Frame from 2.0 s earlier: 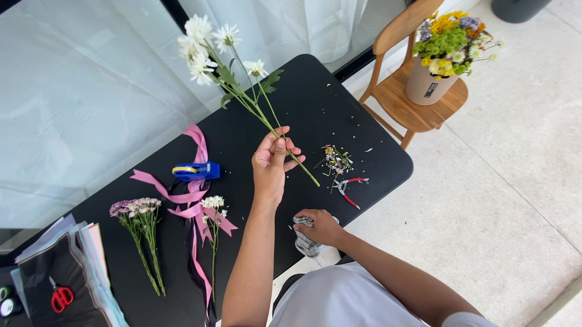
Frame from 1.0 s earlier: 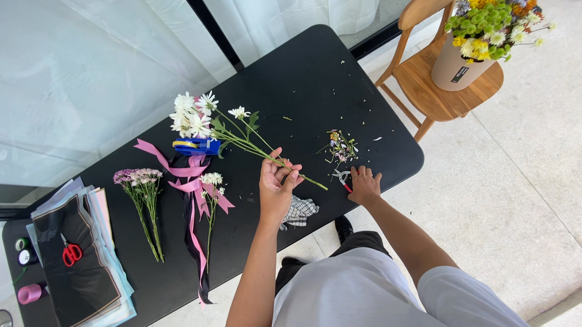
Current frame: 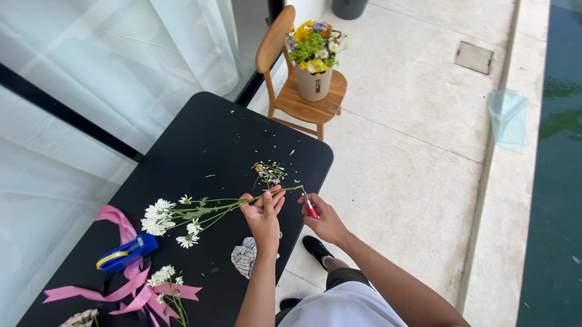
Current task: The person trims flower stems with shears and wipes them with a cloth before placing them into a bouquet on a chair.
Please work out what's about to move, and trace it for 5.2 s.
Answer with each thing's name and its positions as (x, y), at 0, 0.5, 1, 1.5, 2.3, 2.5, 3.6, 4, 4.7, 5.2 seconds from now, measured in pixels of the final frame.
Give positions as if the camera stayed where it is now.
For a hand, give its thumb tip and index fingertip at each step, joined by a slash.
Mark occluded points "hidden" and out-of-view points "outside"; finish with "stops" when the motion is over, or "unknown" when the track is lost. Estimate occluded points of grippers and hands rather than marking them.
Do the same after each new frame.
leafy white chrysanthemum stem: (216, 208) (218, 203) (211, 201) (212, 200) (203, 208) (202, 211) (205, 205) (205, 161) (203, 150) (218, 127)
red-handled pruning shears: (309, 205) (319, 199) (310, 186) (305, 181) (291, 180) (289, 180) (286, 180) (288, 189) (279, 203) (287, 203)
left hand: (266, 194)/(254, 196) (282, 183)/(259, 188) (277, 175)/(255, 181) (276, 172)/(255, 179) (262, 174)/(242, 183) (259, 175)/(239, 186) (258, 177)/(240, 184) (260, 185)/(252, 175) (248, 181)/(240, 174) (257, 172)/(254, 165)
right hand: (307, 221)/(299, 203) (314, 214)/(308, 195) (306, 205)/(300, 184) (303, 198)/(297, 183) (290, 195)/(286, 183) (287, 194)/(282, 182) (282, 189)/(281, 186) (286, 196)/(294, 188) (279, 203)/(275, 200) (248, 168)/(242, 156)

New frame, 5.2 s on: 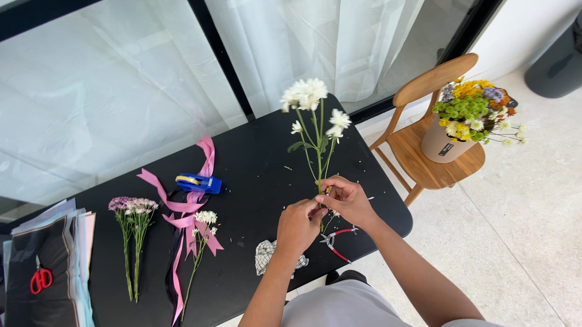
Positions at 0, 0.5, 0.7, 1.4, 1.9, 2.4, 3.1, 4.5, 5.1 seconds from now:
leafy white chrysanthemum stem: (318, 150) (374, 133) (386, 125) (364, 140) (325, 141) (304, 201) (278, 190) (195, 253) (199, 250)
left hand: (323, 211)/(324, 202) (346, 213)/(348, 206) (351, 213)/(352, 210) (331, 222)/(330, 220) (304, 233)/(301, 230) (297, 253)/(294, 251) (287, 259)/(283, 258) (185, 300)/(184, 295) (189, 299)/(187, 295)
right hand: (318, 200)/(320, 186) (356, 172)/(357, 175) (364, 169)/(364, 173) (344, 184)/(345, 175) (310, 190)/(307, 173) (296, 236)/(291, 235) (278, 236)/(272, 230) (222, 290)/(225, 286) (242, 301)/(243, 299)

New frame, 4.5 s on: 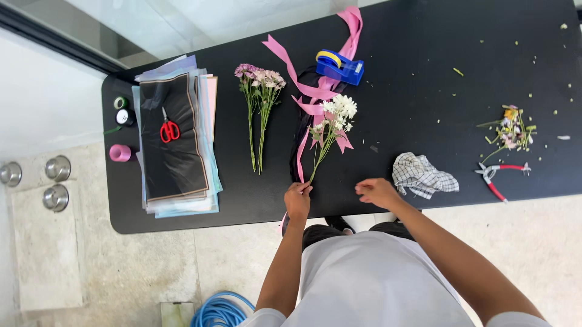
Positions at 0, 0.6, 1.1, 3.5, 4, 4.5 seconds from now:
left hand: (311, 188)/(310, 183) (309, 187)/(307, 183) (311, 187)/(306, 181) (555, 226)/(550, 226) outside outside
right hand: (357, 189)/(356, 186) (376, 206)/(373, 204) (387, 208)/(384, 205) unknown

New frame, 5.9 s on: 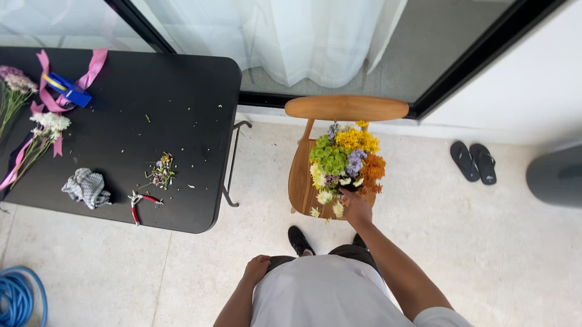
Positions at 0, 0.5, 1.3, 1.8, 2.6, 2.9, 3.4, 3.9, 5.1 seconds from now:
long cream-white flower stem: (333, 200) (347, 195) (362, 187) (363, 182) (384, 131) (406, 107) (405, 115) (294, 72) (176, 134)
left hand: (272, 258)/(272, 254) (281, 264)/(282, 259) (281, 262)/(282, 256) (278, 263)/(279, 258) (327, 196)/(329, 183) (341, 185)/(336, 182) (361, 203)/(370, 202) (310, 155)/(320, 145) (234, 193)/(242, 170)
right hand: (345, 205)/(338, 189) (359, 196)/(347, 189) (357, 189)/(362, 191) (358, 186)/(364, 189) (375, 149)/(377, 149) (403, 114)/(402, 113) (408, 122)/(408, 118) (359, 160)/(354, 136) (273, 239)/(258, 219)

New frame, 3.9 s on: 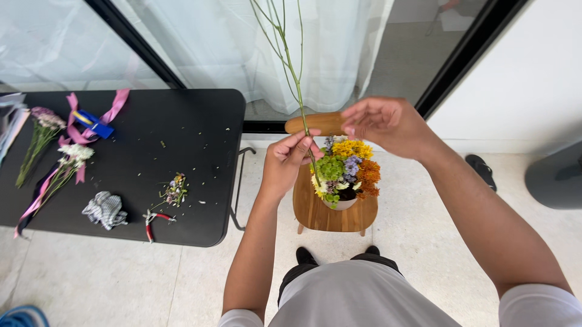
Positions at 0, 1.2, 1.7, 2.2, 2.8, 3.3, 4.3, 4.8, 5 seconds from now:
long cream-white flower stem: (293, 73) (208, 112) (155, 203) (87, 296) outside outside outside outside outside
left hand: (310, 139)/(317, 132) (250, 161)/(256, 144) (215, 221)/(209, 203) (148, 296)/(143, 277) outside outside outside outside outside
right hand: (348, 134)/(343, 117) (283, 203)/(269, 189) (279, 245)/(275, 244) (245, 285)/(203, 250) outside/(116, 319) outside outside (104, 241)/(109, 225) (107, 217)/(119, 196)

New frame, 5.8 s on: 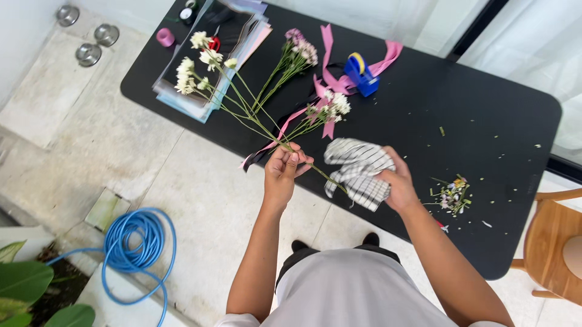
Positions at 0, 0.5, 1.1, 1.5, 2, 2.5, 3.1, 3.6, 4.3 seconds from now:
checkered cloth: (360, 171) (358, 179) (364, 177) (366, 178) (368, 193) (368, 194) (364, 189) (361, 191) (362, 170)
long cream-white flower stem: (255, 120) (325, 78) (324, 84) (311, 91) (335, 93) (334, 93) (333, 89) (315, 79) (303, 72)
left hand: (295, 153)/(301, 150) (348, 139)/(357, 135) (352, 139)/(364, 131) (341, 140)/(356, 137) (366, 154)/(384, 154) (359, 156)/(369, 155) (347, 142)/(355, 147) (331, 132)/(341, 131) (340, 126)/(348, 123)
right hand: (376, 177)/(373, 155) (345, 168)/(341, 161) (351, 154)/(355, 169) (355, 181)/(355, 164) (351, 193)/(351, 181) (350, 189)/(350, 172) (346, 198)/(348, 173) (349, 201)/(353, 179) (357, 173)/(357, 158)

